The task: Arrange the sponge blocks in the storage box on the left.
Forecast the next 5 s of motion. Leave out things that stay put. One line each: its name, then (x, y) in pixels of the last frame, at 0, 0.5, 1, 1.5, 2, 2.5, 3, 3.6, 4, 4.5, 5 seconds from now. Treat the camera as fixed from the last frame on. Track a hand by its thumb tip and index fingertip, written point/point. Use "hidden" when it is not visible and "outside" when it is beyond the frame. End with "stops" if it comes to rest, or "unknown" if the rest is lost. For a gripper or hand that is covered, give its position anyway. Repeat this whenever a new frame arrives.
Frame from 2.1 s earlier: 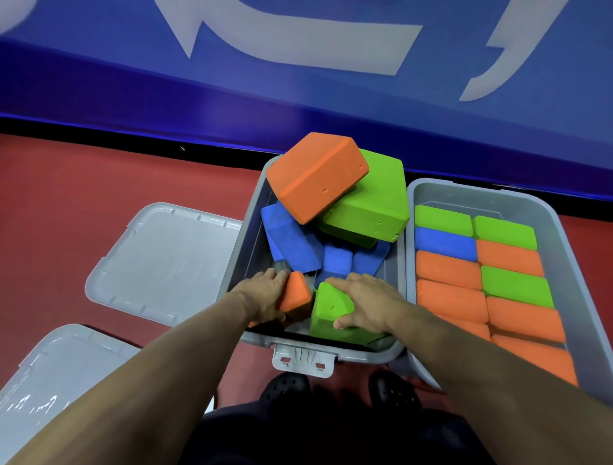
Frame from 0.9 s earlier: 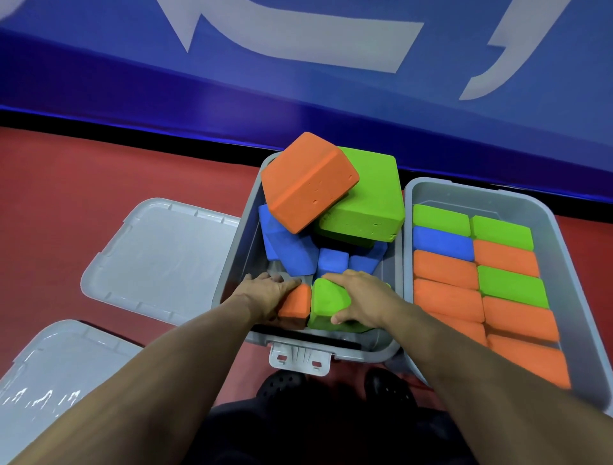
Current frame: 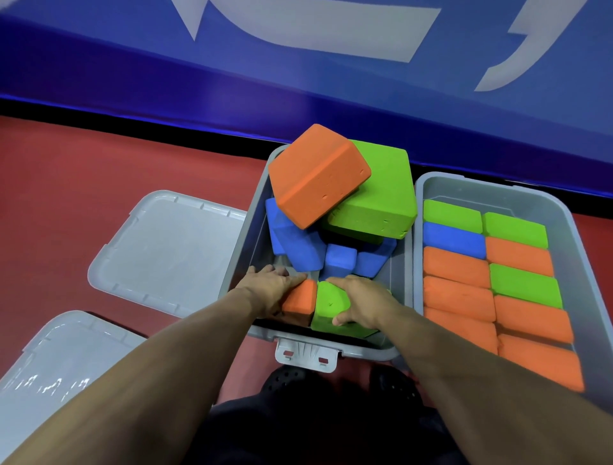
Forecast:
orange sponge block: (318, 175) (318, 175) (318, 175) (318, 175) (321, 169) (362, 140) (399, 163) (395, 162) (389, 167) (394, 168) (399, 163)
blue sponge block: (299, 240) (299, 240) (299, 240) (299, 240) (299, 240) (299, 240) (315, 210) (309, 185) (286, 173) (274, 228) (290, 170)
left hand: (279, 311)/(306, 271) (280, 307)/(304, 272) (287, 317)/(298, 265) (270, 192)/(284, 221) (302, 183)/(309, 193) (339, 176)/(317, 178) (302, 221)/(265, 223) (302, 197)/(274, 205) (263, 167)/(227, 158) (265, 183)/(241, 170) (280, 149)/(244, 141)
right hand: (332, 324)/(329, 274) (329, 319)/(327, 275) (321, 316)/(330, 265) (320, 243)/(343, 209) (340, 207)/(372, 184) (371, 155)/(384, 179) (408, 172)/(410, 193) (405, 175)/(405, 192) (397, 181)/(409, 199) (405, 180)/(418, 199) (411, 175)/(428, 192)

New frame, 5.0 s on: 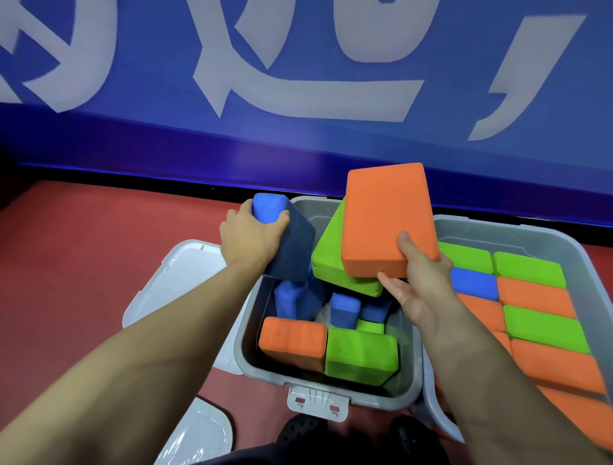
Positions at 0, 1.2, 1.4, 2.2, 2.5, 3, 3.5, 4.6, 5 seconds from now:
orange sponge block: (388, 219) (367, 223) (363, 222) (376, 217) (377, 217) (373, 222) (372, 224) (410, 208) (403, 256)
green sponge block: (332, 251) (332, 251) (332, 251) (332, 251) (332, 251) (332, 251) (332, 251) (352, 250) (278, 236)
blue sponge block: (285, 237) (325, 247) stops
blue sponge block: (297, 297) (306, 285) (306, 285) (311, 278) (314, 286) (311, 297) (307, 311) (294, 307) (294, 307)
left hand: (285, 210)/(256, 204) (307, 308)/(284, 292) (304, 307)/(284, 292) (320, 285)/(308, 255) (320, 295)/(319, 261) (310, 310)/(324, 271) (318, 316)/(317, 290) (338, 250)/(319, 266) (267, 234)/(250, 251)
right hand: (399, 229)/(421, 241) (379, 231)/(394, 243) (375, 231)/(390, 241) (387, 226)/(406, 236) (388, 227)/(409, 236) (384, 233)/(407, 241) (384, 236)/(408, 243) (423, 223)/(439, 242) (419, 260)/(423, 276)

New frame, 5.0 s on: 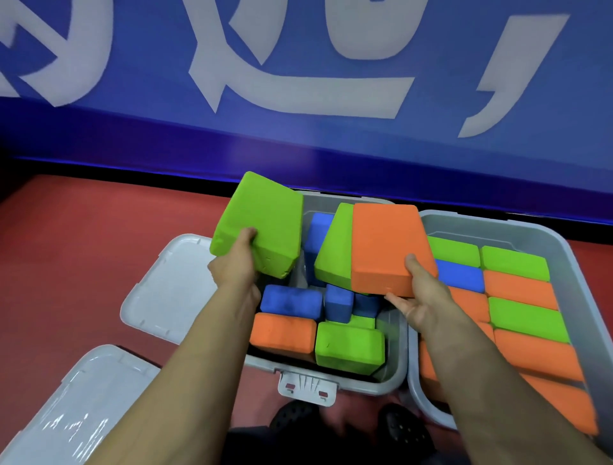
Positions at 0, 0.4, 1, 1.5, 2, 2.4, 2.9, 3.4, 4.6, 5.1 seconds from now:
orange sponge block: (390, 248) (387, 257) (431, 256) (431, 256) (431, 256) (431, 256) (402, 276) (372, 253) (403, 245) (403, 245)
green sponge block: (261, 222) (263, 215) (287, 219) (340, 216) (355, 218) (353, 201) (404, 196) (406, 180) (306, 219) (308, 216)
left hand: (257, 225)/(241, 242) (263, 226)/(264, 231) (306, 249)/(325, 267) (310, 253)/(325, 263) (334, 262)/(348, 269) (315, 262)/(317, 276) (422, 288)/(409, 303) (374, 258)/(368, 281) (299, 307)/(302, 275) unknown
right hand: (404, 252)/(409, 268) (389, 252)/(421, 277) (309, 228)/(351, 219) (365, 222)/(397, 224) (373, 225)/(401, 230) (376, 211)/(401, 215) (423, 206)/(445, 215) (424, 196)/(441, 204) (321, 227)/(356, 200) (322, 225)/(352, 200)

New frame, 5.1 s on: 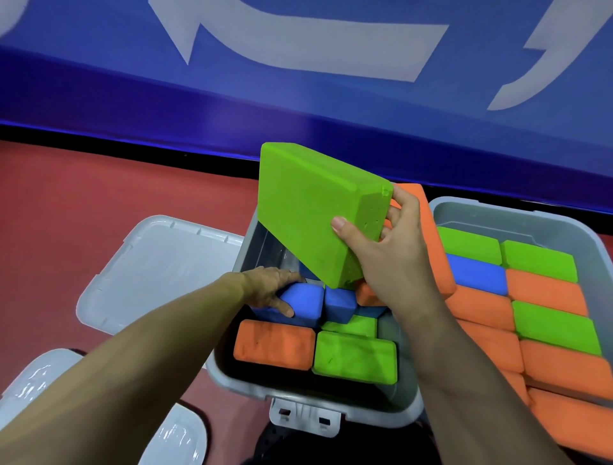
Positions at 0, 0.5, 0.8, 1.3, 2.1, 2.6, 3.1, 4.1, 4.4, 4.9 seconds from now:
orange sponge block: (424, 240) (424, 240) (424, 240) (424, 240) (424, 240) (424, 240) (394, 235) (320, 222) (270, 242) (277, 258)
green sponge block: (321, 211) (320, 219) (316, 234) (281, 251) (281, 267) (283, 273) (307, 280) stops
right hand: (336, 222)/(377, 187) (332, 226)/(372, 190) (322, 237)/(363, 186) (278, 251)/(298, 192) (272, 281)/(271, 234) (276, 269)/(277, 249) (357, 291)/(375, 255) (404, 293)/(414, 244) (379, 302)/(390, 252) (378, 287)/(408, 266)

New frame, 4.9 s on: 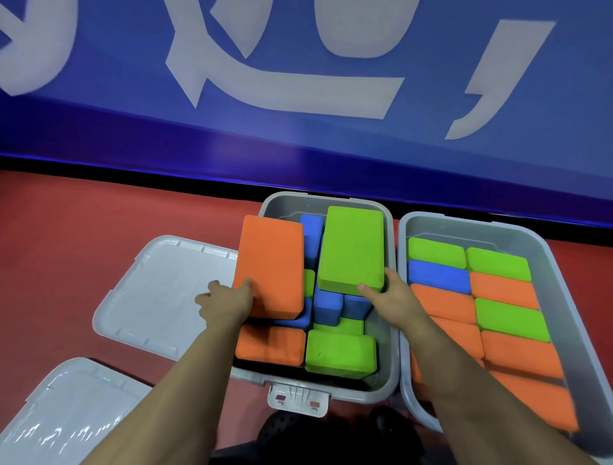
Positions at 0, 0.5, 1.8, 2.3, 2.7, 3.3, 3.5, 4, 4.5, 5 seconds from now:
orange sponge block: (271, 266) (271, 263) (271, 297) stops
green sponge block: (352, 249) (354, 250) (270, 238) stops
blue sponge block: (328, 306) (328, 306) (328, 306) (328, 306) (328, 306) (328, 306) (328, 306) (328, 306) (328, 306) (332, 274)
blue sponge block: (356, 306) (356, 306) (356, 306) (356, 306) (360, 263) (360, 263) (369, 246) (312, 191) (267, 212) (269, 212)
left hand: (248, 279)/(218, 286) (278, 285)/(247, 268) (264, 242)/(237, 239) (323, 302)/(325, 294) (331, 317)/(324, 314) (332, 311)/(326, 312) (342, 294)/(332, 288) (276, 213)/(288, 219) (248, 234)/(219, 248) (263, 223)/(212, 224)
right hand: (352, 285)/(379, 269) (354, 272)/(384, 283) (315, 264)/(327, 262) (334, 320)/(351, 308) (346, 282)/(374, 283) (346, 286)/(370, 287) (361, 265)/(385, 268) (350, 221)/(343, 221) (317, 244)/(314, 246) (322, 293)/(330, 288)

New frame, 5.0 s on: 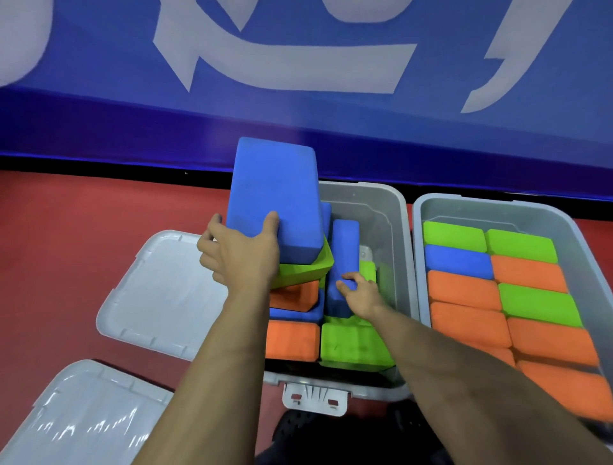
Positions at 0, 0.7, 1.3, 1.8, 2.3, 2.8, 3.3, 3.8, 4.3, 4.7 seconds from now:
blue sponge block: (343, 264) (400, 184) (355, 121) (342, 101) (341, 116) (344, 108) (349, 101) (348, 105) (350, 103) (361, 95)
green sponge block: (367, 273) (367, 273) (367, 273) (354, 286) (352, 290) (355, 281) (353, 286) (349, 294) (347, 306) (362, 311)
left hand: (270, 211)/(214, 214) (342, 184)/(301, 171) (344, 153)/(305, 166) (332, 128)/(290, 127) (330, 137)/(296, 131) (328, 143)/(296, 136) (334, 143)/(293, 135) (332, 144)/(291, 134) (333, 144)/(291, 135) (344, 143)/(302, 136)
right hand: (334, 284)/(342, 279) (404, 212)/(411, 221) (386, 222)/(385, 221) (337, 269)/(350, 245) (337, 278)/(355, 249) (336, 273)/(351, 249) (341, 304)/(357, 281) (344, 317)/(358, 293) (339, 312)/(354, 306) (344, 261)/(349, 255)

